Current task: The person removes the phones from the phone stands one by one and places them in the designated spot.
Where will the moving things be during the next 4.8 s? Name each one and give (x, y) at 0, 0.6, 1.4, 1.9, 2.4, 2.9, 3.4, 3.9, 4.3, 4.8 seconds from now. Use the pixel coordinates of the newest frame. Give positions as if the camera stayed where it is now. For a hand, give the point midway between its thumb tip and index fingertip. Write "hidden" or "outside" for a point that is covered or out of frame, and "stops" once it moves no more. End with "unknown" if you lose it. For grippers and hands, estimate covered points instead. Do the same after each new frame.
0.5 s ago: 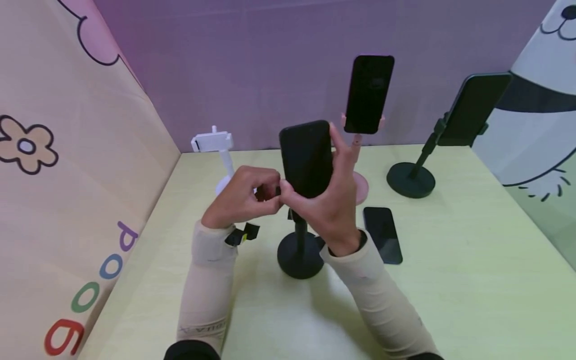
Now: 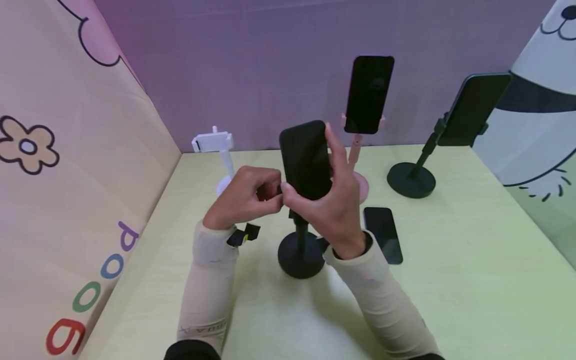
black phone: (306, 165) (308, 170) (316, 172) (344, 177) (368, 174) (348, 204) (345, 224) (348, 233) (349, 236) (353, 237)
black phone stand: (301, 228) (302, 228) (302, 227) (301, 225) (291, 222) stops
right hand: (307, 158) (309, 154) (312, 159) (336, 159) (366, 157) (345, 186) (338, 205) (340, 214) (341, 219) (345, 219)

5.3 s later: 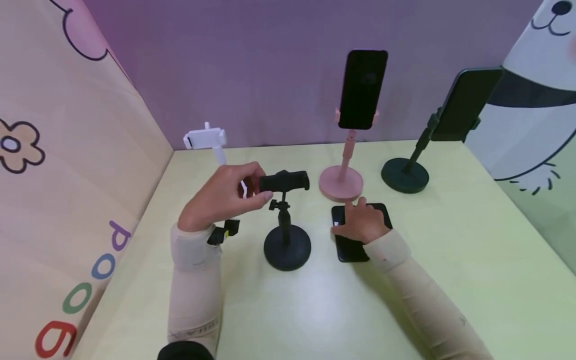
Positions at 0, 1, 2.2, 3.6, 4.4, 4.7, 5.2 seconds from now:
black phone: (350, 234) (393, 237) stops
black phone stand: (284, 219) (285, 215) (266, 161) (266, 157) stops
left hand: (270, 193) (286, 215) (269, 156) (263, 159) (326, 130) (339, 111) (350, 110)
right hand: (342, 214) (341, 214) (355, 219) (372, 218) (372, 136) (371, 114) (367, 113)

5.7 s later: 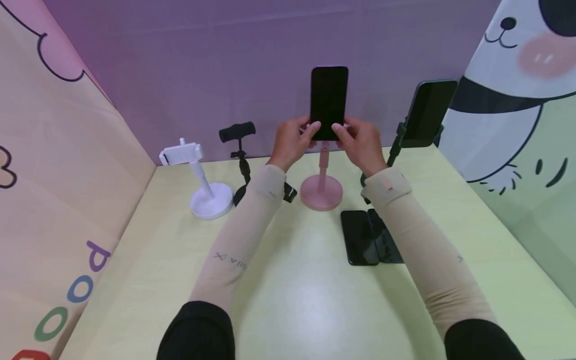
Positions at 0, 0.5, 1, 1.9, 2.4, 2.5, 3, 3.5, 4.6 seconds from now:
purple-edged phone: (328, 104) (323, 107) (312, 118) (287, 146) (278, 164) (277, 166) (276, 171) stops
pink phone stand: (324, 160) (319, 164) (309, 176) (288, 205) (281, 222) (280, 224) (280, 229) stops
left hand: (321, 123) (315, 131) (302, 144) (272, 178) (266, 198) (266, 201) (264, 207) stops
right hand: (335, 125) (330, 132) (320, 145) (299, 171) (293, 189) (292, 192) (292, 198) (292, 200) (282, 162)

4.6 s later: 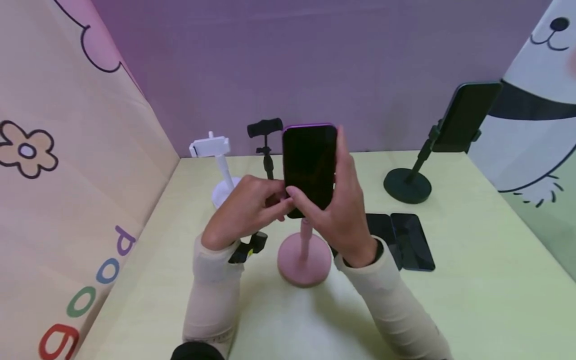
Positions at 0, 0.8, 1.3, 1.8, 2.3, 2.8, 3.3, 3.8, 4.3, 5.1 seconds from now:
purple-edged phone: (310, 170) (327, 171) (326, 169) (326, 169) (327, 169) (327, 169) (327, 168) (330, 170) stops
pink phone stand: (306, 229) (320, 232) (320, 231) (319, 232) stops
left hand: (294, 205) (310, 212) (304, 211) (299, 207) (294, 206) (292, 207) (294, 208) (296, 209) (298, 206) (301, 205)
right hand: (316, 161) (327, 161) (323, 164) (326, 160) stops

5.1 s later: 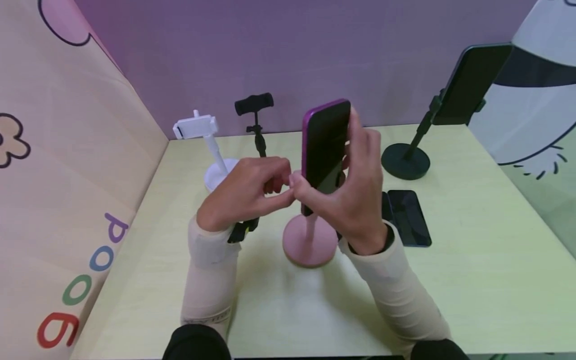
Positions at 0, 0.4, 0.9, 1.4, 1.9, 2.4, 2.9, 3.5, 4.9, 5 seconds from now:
purple-edged phone: (325, 155) (326, 156) (330, 157) (363, 148) (364, 144) (339, 174) (336, 211) (342, 219) (348, 220) (348, 220)
pink phone stand: (310, 216) (310, 216) (311, 213) (308, 207) (291, 203) (282, 201) (280, 202) (280, 203) (237, 194) (232, 193)
left hand: (293, 190) (294, 191) (298, 191) (293, 189) (273, 183) (262, 182) (262, 182) (262, 183) (213, 169) (206, 166)
right hand: (322, 141) (328, 140) (330, 142) (367, 132) (368, 121) (333, 150) (328, 193) (333, 203) (339, 202) (339, 202)

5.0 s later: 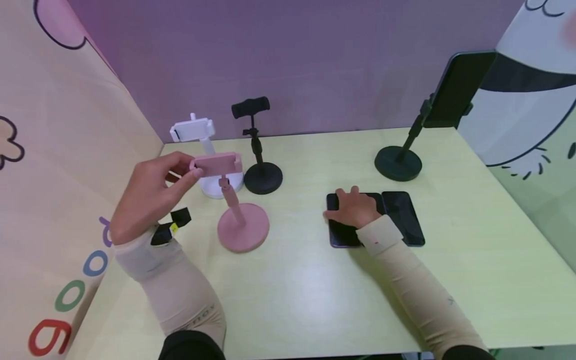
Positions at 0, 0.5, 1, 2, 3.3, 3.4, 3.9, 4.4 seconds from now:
pink phone stand: (229, 195) (212, 190) (192, 188) (184, 186) (189, 187) stops
left hand: (204, 168) (182, 162) (157, 158) (147, 154) (288, 151) (310, 151) (386, 134) (426, 104)
right hand: (334, 204) (334, 204) (334, 204) (334, 204) (356, 161) (367, 157) (429, 138) (468, 104)

